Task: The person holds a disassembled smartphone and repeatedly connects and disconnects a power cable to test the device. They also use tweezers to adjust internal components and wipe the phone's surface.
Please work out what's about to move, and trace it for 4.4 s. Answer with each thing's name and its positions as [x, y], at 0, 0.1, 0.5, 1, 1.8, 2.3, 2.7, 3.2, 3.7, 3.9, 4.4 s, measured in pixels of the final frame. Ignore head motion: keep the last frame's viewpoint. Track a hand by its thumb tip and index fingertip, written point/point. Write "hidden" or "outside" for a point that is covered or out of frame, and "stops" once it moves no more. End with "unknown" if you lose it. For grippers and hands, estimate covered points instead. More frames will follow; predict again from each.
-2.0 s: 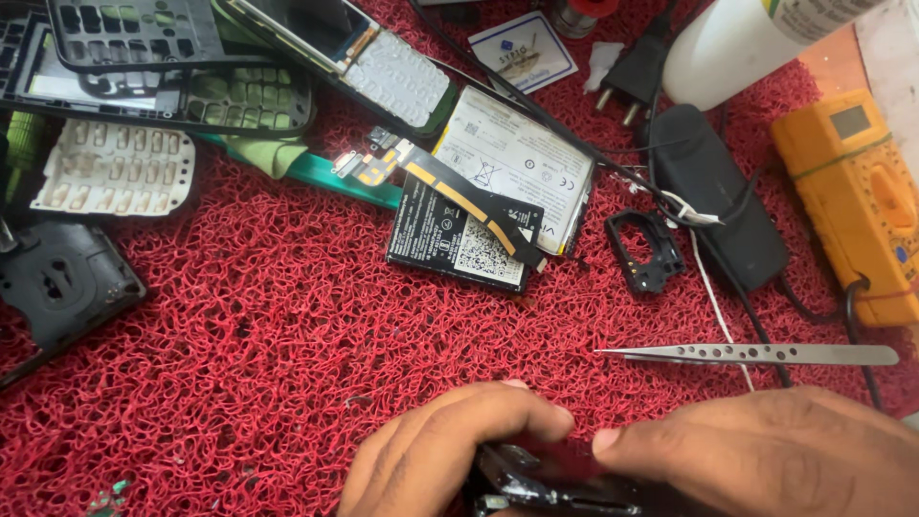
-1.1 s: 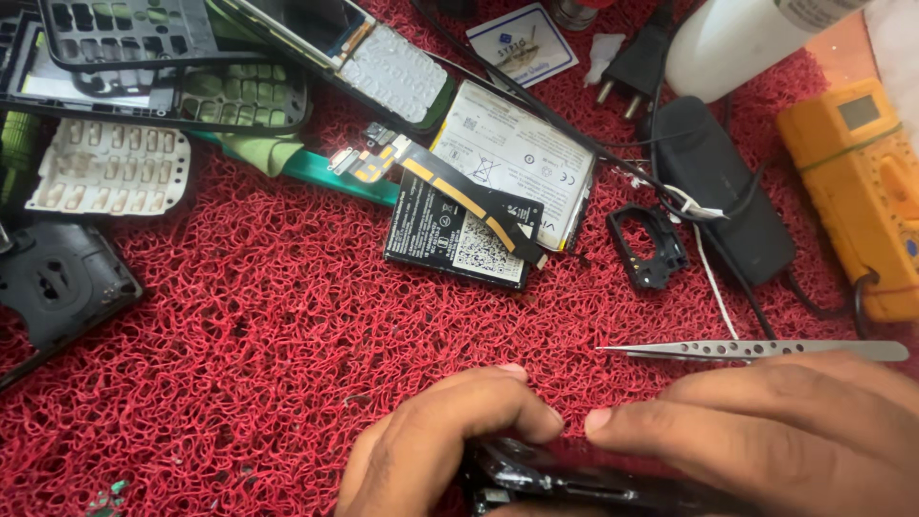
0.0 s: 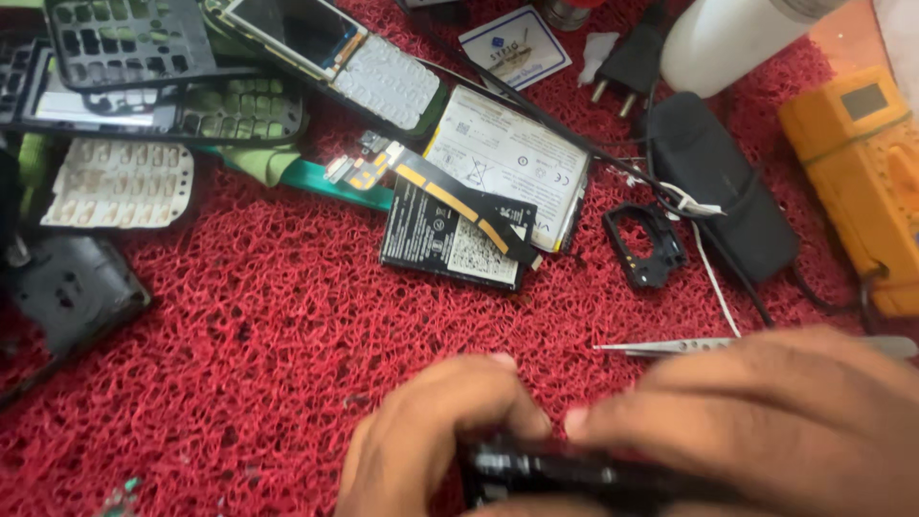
black disassembled smartphone: [603, 481] [620, 458] [594, 346] [565, 314] [574, 307] [579, 297] [576, 304] [580, 301] [587, 266] [525, 190] [558, 278]
left hand: [574, 464]/[520, 394] outside/[594, 490] [564, 390]/[560, 342] [527, 314]/[533, 288] [493, 299]/[511, 287] [512, 280]/[523, 264] [497, 287]/[512, 277] [504, 283]/[519, 268] [500, 251]/[498, 244] [500, 197]/[497, 187] [478, 250]/[490, 244]
right hand: [648, 502]/[593, 421] outside/[641, 452] [614, 415]/[601, 362] [578, 355]/[577, 320] outside [870, 225]/[912, 198] [872, 231]/[913, 203] [873, 233]/outside [807, 196]/[883, 158] [769, 83]/[855, 19] [811, 238]/[906, 180]

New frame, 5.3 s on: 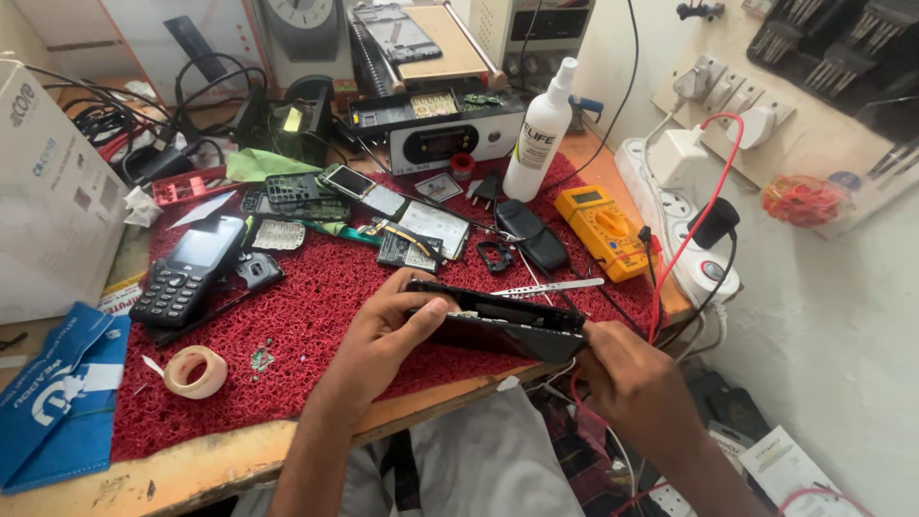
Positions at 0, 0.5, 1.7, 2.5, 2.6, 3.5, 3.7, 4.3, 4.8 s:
black disassembled smartphone: [495, 320] [494, 321] [494, 317] [497, 320] [496, 322] [512, 396] [520, 407] [540, 444] [519, 437]
red charging cable: [658, 294] [660, 293] [658, 292] [655, 314] stops
left hand: [441, 308]/[456, 315] [441, 306]/[455, 314] [440, 302]/[454, 314] [443, 309]/[457, 312] [443, 312]/[458, 315] [482, 437]/[492, 409] [485, 444]/[493, 420] [490, 437]/[478, 393] [483, 434]/[478, 400]
right hand: [581, 359]/[588, 327] [584, 359]/[585, 330] [582, 360]/[584, 325] [591, 492]/[580, 438] [591, 468]/[583, 425] [524, 438]/[515, 403] [565, 460]/[540, 422] [606, 488]/[563, 429] [561, 468]/[517, 402]

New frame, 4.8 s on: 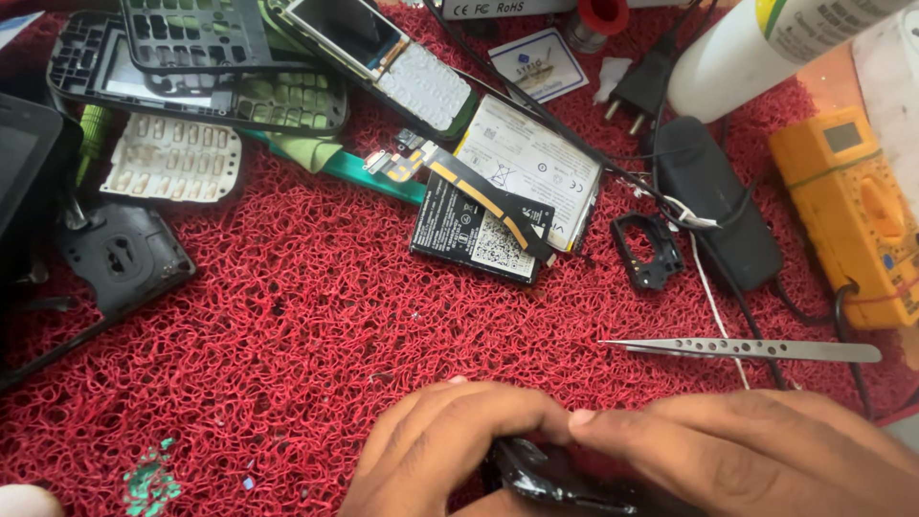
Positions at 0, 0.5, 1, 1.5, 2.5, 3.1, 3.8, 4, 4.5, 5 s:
black disassembled smartphone: [603, 488] [593, 493] [604, 493] [613, 494] [632, 491] [625, 496] [609, 504] [608, 504] [610, 507] [618, 492]
left hand: [550, 478]/[544, 421] [558, 487]/[547, 436] [552, 486]/[552, 431] [556, 485]/[554, 433] [575, 505]/[551, 426] [567, 489]/[552, 392] [554, 488]/[542, 428] [553, 491]/[545, 435] [551, 489]/[539, 426] [560, 489]/[539, 419]
right hand: outside/[601, 428] outside/[596, 440] outside/[628, 448] outside/[648, 447] outside/[657, 422] outside/[678, 454] outside/[651, 457] outside/[646, 461] outside/[610, 429] outside/[619, 466]

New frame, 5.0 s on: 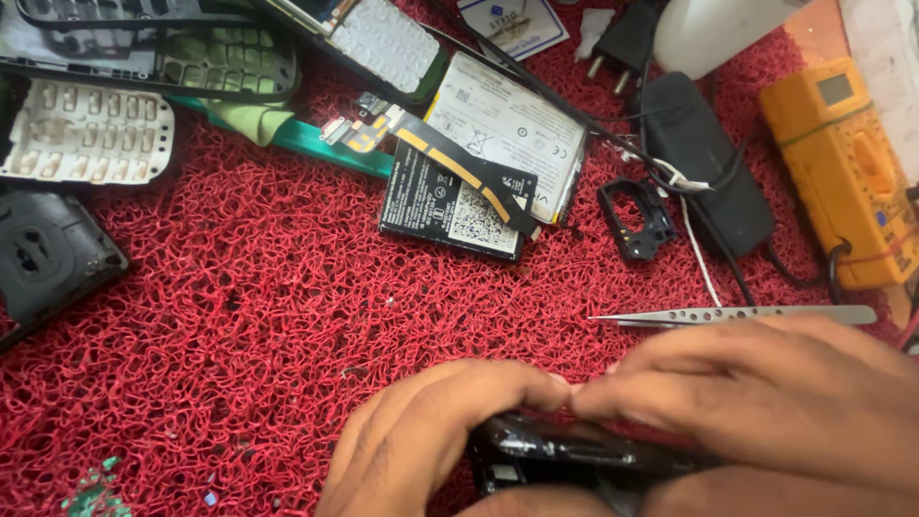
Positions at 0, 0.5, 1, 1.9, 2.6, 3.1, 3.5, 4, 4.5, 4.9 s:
black disassembled smartphone: [610, 462] [612, 450] [618, 461] [625, 454] [603, 441] [605, 439] [610, 449] [607, 452] stops
left hand: [552, 466]/[528, 395] outside/[594, 502] [574, 479]/[534, 394] outside/[590, 496] outside/[589, 489] [543, 463]/[515, 379] [554, 474]/[515, 387] [553, 467]/[515, 383] [554, 469]/[507, 387] [540, 470]/[503, 381]
right hand: outside/[610, 435] outside outside/[666, 500] outside/[665, 500] outside/[649, 491] outside/[656, 485] outside/[656, 482] outside/[625, 459] [657, 513]/[606, 446] outside/[627, 447]

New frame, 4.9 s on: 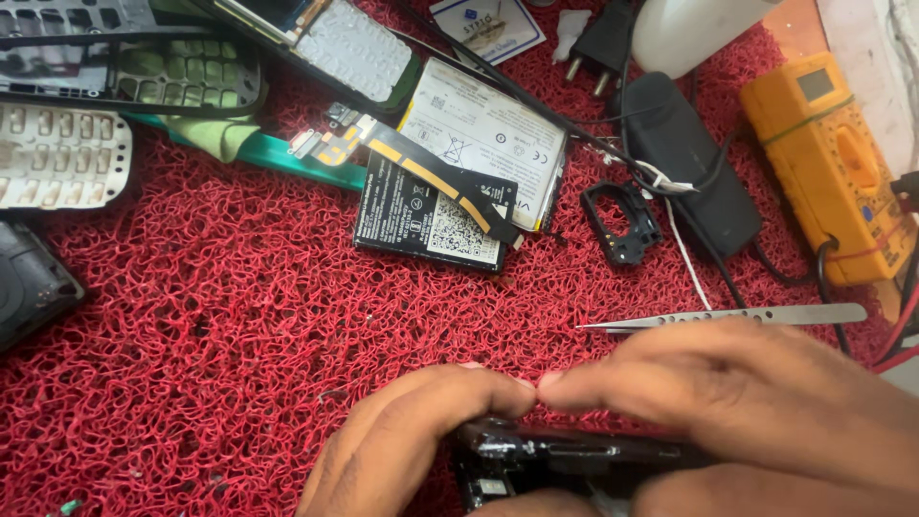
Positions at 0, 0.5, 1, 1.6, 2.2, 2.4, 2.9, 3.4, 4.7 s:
black disassembled smartphone: [606, 465] [621, 466] [621, 472] [611, 474] [604, 474] [599, 474] [597, 472] [598, 472] [590, 481]
left hand: [534, 482]/[493, 392] [520, 481]/[502, 393] [513, 480]/[495, 401] [505, 477]/[494, 408] [502, 472]/[492, 402] [502, 475]/[491, 405] [495, 470]/[486, 405] [497, 464]/[490, 406] [489, 455]/[476, 404]
right hand: outside/[621, 454] [681, 492]/[618, 357] [667, 457]/[591, 389] [667, 511]/[592, 433] [626, 510]/[555, 443] outside/[621, 460] outside/[642, 496] outside/[599, 484] outside/[543, 452]

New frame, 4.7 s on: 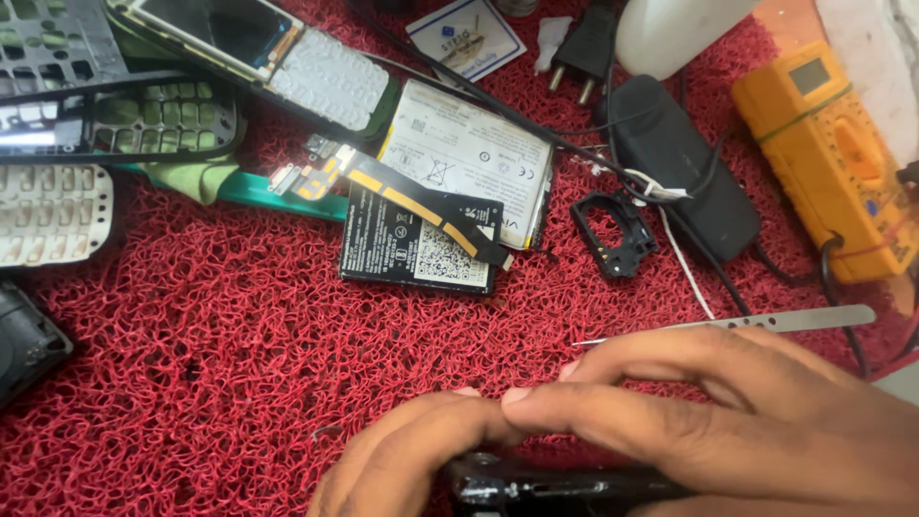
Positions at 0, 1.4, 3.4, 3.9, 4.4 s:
black disassembled smartphone: [603, 491] [599, 430] [639, 471] [623, 482] [618, 486]
left hand: [499, 467]/[484, 416] outside/[563, 506] [500, 473]/[468, 414] [471, 455]/[441, 392] [494, 467]/[455, 402]
right hand: outside/[552, 464] [668, 508]/[635, 462] unknown

